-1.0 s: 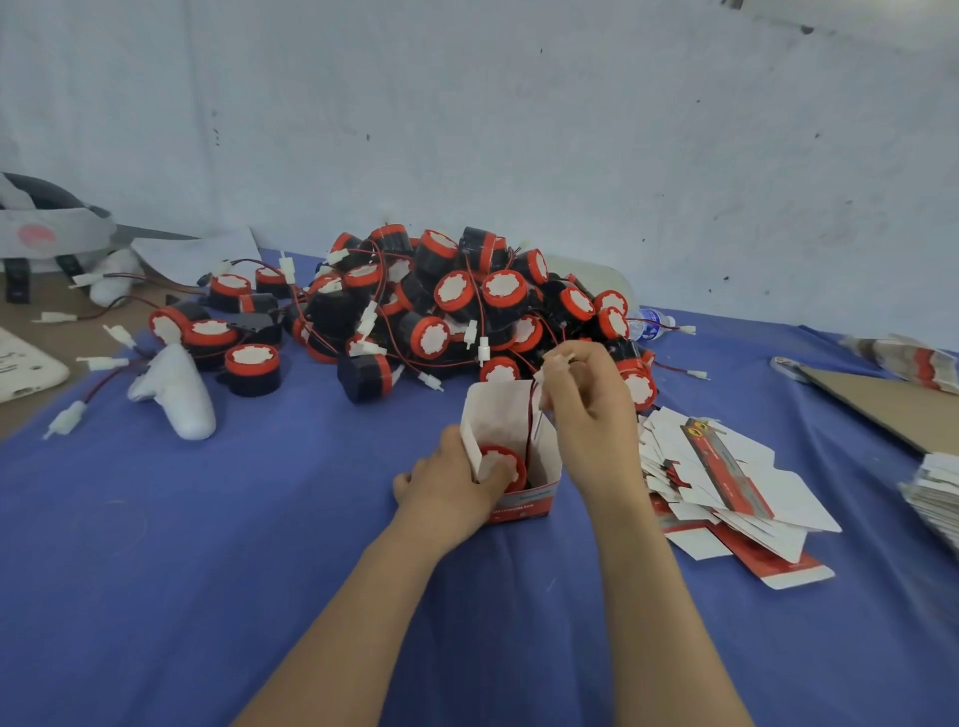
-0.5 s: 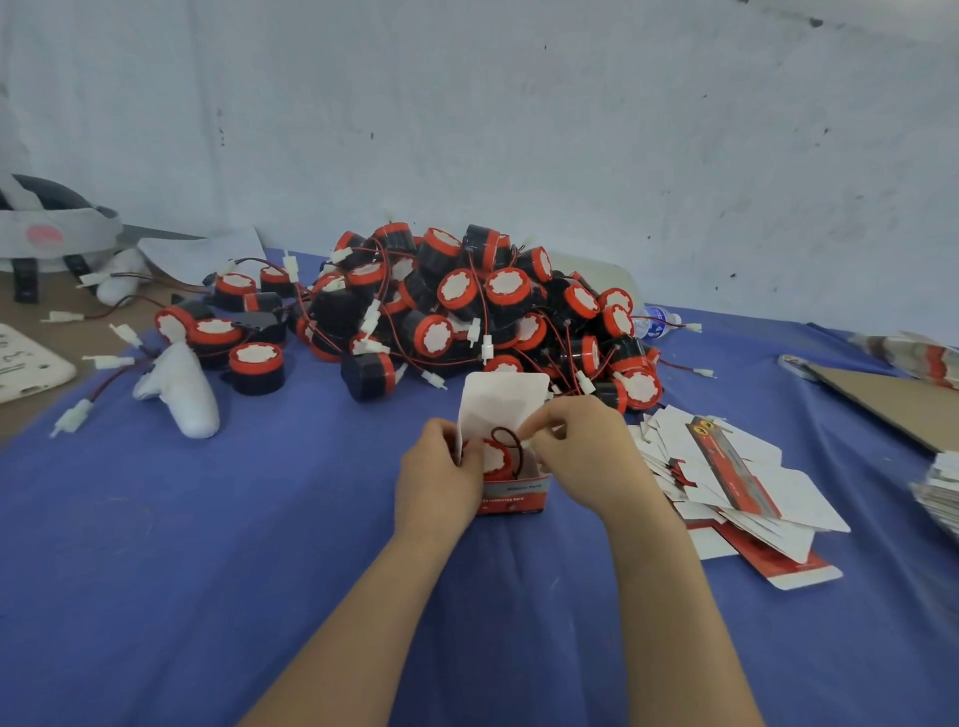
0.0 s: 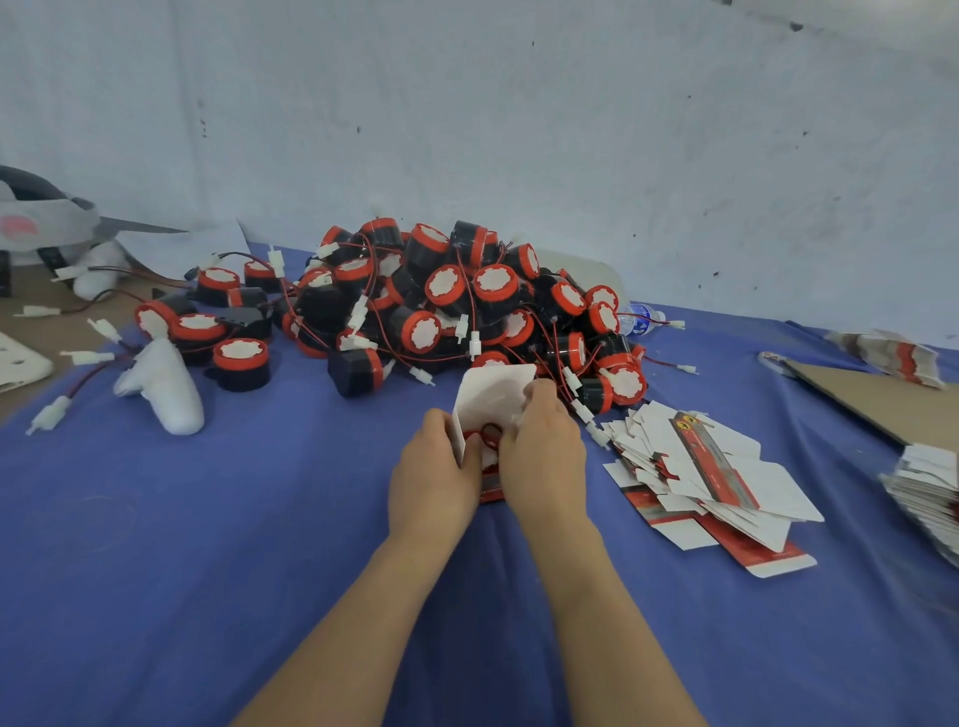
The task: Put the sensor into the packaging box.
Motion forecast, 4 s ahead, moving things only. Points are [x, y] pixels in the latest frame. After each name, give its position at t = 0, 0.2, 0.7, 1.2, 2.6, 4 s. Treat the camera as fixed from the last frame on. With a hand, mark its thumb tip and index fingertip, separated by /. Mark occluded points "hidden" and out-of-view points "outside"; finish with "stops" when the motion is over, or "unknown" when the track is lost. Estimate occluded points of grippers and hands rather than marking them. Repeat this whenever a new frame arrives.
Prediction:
left hand: [473, 428]/[457, 437] [464, 428]/[449, 438] [456, 422]/[442, 433] [463, 428]/[447, 427] [477, 441]/[487, 414] [459, 432]/[470, 426]
right hand: [524, 421]/[522, 393] [524, 416]/[516, 390] [503, 419]/[500, 448] [518, 434]/[555, 409] [506, 443]/[497, 416] [514, 432]/[495, 431]

